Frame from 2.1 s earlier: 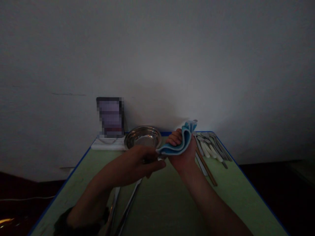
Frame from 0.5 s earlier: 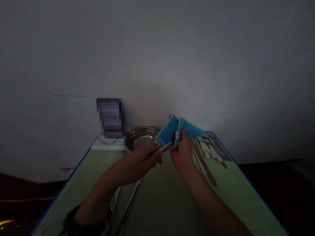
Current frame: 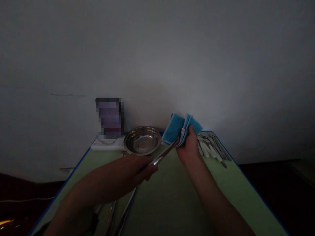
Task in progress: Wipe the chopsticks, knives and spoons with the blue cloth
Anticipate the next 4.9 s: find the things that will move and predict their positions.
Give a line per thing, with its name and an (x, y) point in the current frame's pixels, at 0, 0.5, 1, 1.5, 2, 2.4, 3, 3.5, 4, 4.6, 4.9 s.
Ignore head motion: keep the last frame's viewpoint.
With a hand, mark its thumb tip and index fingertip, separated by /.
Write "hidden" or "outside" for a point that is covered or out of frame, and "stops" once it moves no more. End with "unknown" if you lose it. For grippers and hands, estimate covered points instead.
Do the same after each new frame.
blue cloth: (181, 129) (166, 136) (179, 130) (178, 128) (165, 157) (169, 152) (186, 131) (180, 135) (181, 134) (180, 131) (187, 135)
steel table knife: (170, 148) (161, 152) (165, 151) (158, 146) (147, 145) (150, 144) (153, 139) (153, 141) (156, 140) (164, 144) (164, 139)
left hand: (157, 168)/(152, 174) (164, 158)/(159, 171) (155, 175)/(139, 186) (141, 163)/(134, 175) (129, 159)/(114, 177) (131, 160)/(118, 174) (138, 153)/(126, 169) (140, 153)/(128, 170) (144, 152)/(131, 168) (153, 153)/(143, 168) (153, 151)/(142, 167)
right hand: (189, 125)/(183, 122) (174, 130)/(167, 129) (186, 127)/(182, 124) (184, 126)/(181, 123) (164, 147)/(161, 149) (172, 140)/(167, 140) (200, 130)/(192, 120) (186, 134)/(183, 127) (188, 134)/(189, 132) (184, 135)/(186, 128) (194, 133)/(191, 125)

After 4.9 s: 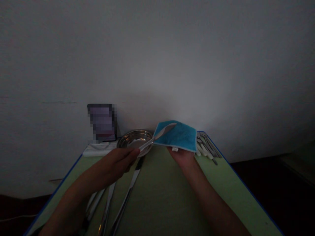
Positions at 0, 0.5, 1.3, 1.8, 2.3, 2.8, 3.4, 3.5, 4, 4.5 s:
blue cloth: (176, 136) (170, 133) (170, 135) (156, 143) (170, 134) (178, 131) (156, 142) (160, 140) (170, 135) (141, 152)
steel table knife: (152, 140) (154, 144) (159, 153) (155, 150) (158, 152) (163, 152) (153, 153) (152, 159) (152, 157) (143, 152)
left hand: (141, 152)/(132, 167) (144, 153)/(135, 169) (154, 163)/(147, 175) (152, 159)/(146, 173) (153, 163)/(147, 175) (144, 175)/(155, 160) (142, 174)/(147, 178) (142, 180)/(146, 186) (131, 183)/(134, 192) (138, 168)/(139, 177)
right hand: (182, 133)/(179, 126) (174, 128)/(170, 123) (177, 134)/(174, 131) (163, 139)/(158, 141) (178, 132)/(174, 129) (184, 131)/(182, 127) (163, 139)/(159, 139) (168, 136)/(164, 136) (177, 132)/(174, 130) (145, 151)/(141, 153)

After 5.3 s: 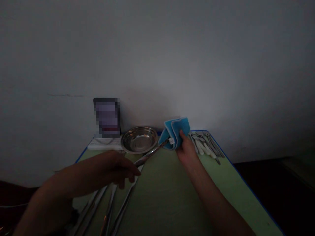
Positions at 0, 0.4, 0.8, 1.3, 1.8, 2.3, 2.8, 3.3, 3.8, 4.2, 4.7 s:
blue cloth: (174, 132) (167, 135) (175, 131) (157, 138) (175, 130) (169, 133) (170, 132) (172, 131) (161, 139) (158, 164) (178, 165)
steel table knife: (154, 151) (154, 152) (156, 147) (149, 150) (161, 147) (157, 150) (157, 149) (160, 148) (161, 135) (139, 141) (152, 153)
left hand: (131, 174)/(139, 178) (149, 166)/(147, 172) (142, 162)/(140, 171) (149, 157)/(144, 166) (153, 158)/(148, 168) (155, 159)/(153, 167) (153, 157)/(150, 165) (153, 166)/(152, 174) (149, 148)/(141, 158) (127, 130)/(129, 128) (132, 146)/(130, 153)
right hand: (180, 131)/(178, 129) (173, 133)/(171, 132) (182, 129)/(178, 128) (162, 136)/(156, 139) (180, 129)/(177, 128) (173, 132)/(171, 131) (175, 130)/(172, 131) (177, 129)/(175, 128) (162, 136)/(158, 138) (159, 160)/(159, 161) (176, 162)/(184, 164)

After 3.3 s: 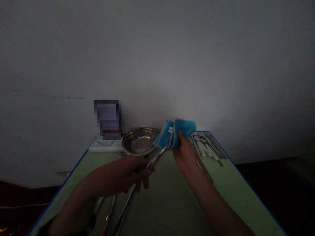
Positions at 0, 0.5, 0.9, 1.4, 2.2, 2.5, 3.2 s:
blue cloth: (174, 133) (163, 142) (161, 168) (181, 169) (180, 170) (157, 176) (166, 173)
steel table knife: (162, 151) (163, 137) (141, 144) (154, 156) (150, 157) (147, 154) (138, 147)
left hand: (156, 171)/(154, 178) (151, 152)/(142, 162) (128, 134)/(130, 131) (133, 150)/(132, 156) (126, 151)/(121, 161) (138, 155)/(133, 163) (100, 124)/(101, 131)
right hand: (179, 131)/(177, 131) (164, 138)/(160, 140) (162, 164)/(161, 164) (179, 166)/(187, 168) (176, 165)/(184, 169) (157, 170)/(164, 174) (164, 166)/(172, 170)

